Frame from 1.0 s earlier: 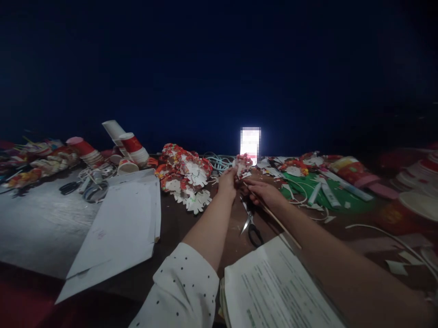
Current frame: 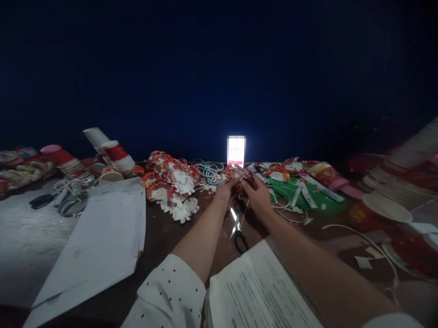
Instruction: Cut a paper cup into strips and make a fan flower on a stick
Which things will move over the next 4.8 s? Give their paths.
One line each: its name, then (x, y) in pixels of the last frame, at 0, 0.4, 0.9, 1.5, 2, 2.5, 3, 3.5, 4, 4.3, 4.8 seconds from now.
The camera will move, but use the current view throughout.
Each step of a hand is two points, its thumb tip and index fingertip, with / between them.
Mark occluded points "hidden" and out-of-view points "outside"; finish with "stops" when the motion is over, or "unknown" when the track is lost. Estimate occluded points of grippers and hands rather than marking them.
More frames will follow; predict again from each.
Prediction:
red and white paper cup flower: (237, 176) (240, 177) (241, 180) (244, 180) (246, 182) (245, 186) (246, 187) (247, 188) (247, 188) (247, 189) (244, 191)
left hand: (242, 178)/(239, 178) (248, 180)/(243, 179) (250, 184)/(239, 174) (248, 183)/(246, 172) (244, 184)/(249, 175) (244, 184)/(247, 179) (244, 184)/(249, 178) (248, 186)/(251, 177) (247, 181)/(249, 180) (247, 182)/(249, 181) (245, 184)/(248, 182)
right hand: (243, 181)/(246, 169) (247, 178)/(248, 170) (251, 177)/(250, 173) (249, 182)/(249, 176) (248, 182)/(246, 178) (250, 182)/(248, 178) (250, 181)/(248, 178) (251, 180)/(250, 180) (251, 180)/(250, 180) (252, 181)/(251, 180) (248, 185)/(246, 180)

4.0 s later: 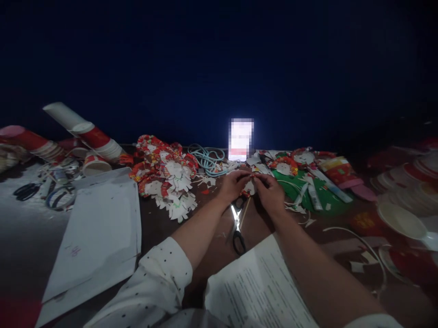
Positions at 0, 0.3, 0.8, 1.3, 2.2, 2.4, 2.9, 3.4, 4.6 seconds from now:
left hand: (250, 177)/(252, 175) (250, 177)/(252, 176) (247, 180)/(251, 176) (248, 181)/(252, 178) (245, 185)/(250, 177) (244, 187)/(250, 179) (244, 184)/(249, 178) (249, 187)/(248, 173) (246, 182)/(248, 173)

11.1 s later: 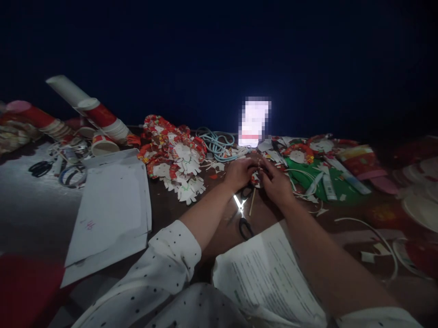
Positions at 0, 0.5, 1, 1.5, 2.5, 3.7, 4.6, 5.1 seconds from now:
left hand: (256, 168)/(259, 166) (261, 161)/(258, 154) (258, 165)/(261, 160) (258, 167)/(261, 162) (260, 164)/(259, 160) (260, 166)/(262, 162) (259, 167)/(259, 163) (259, 167)/(260, 165)
right hand: (260, 171)/(261, 156) (267, 166)/(264, 157) (264, 166)/(262, 157) (265, 166)/(261, 158) (267, 164)/(264, 160) (268, 165)/(266, 161) (265, 166)/(262, 162) (265, 167)/(261, 161)

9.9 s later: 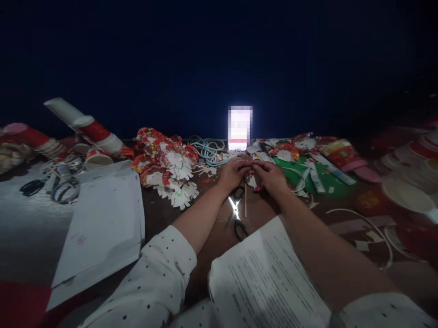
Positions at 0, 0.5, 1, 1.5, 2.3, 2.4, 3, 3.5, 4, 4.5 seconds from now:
left hand: (250, 166)/(252, 165) (257, 174)/(255, 162) (250, 169)/(249, 167) stops

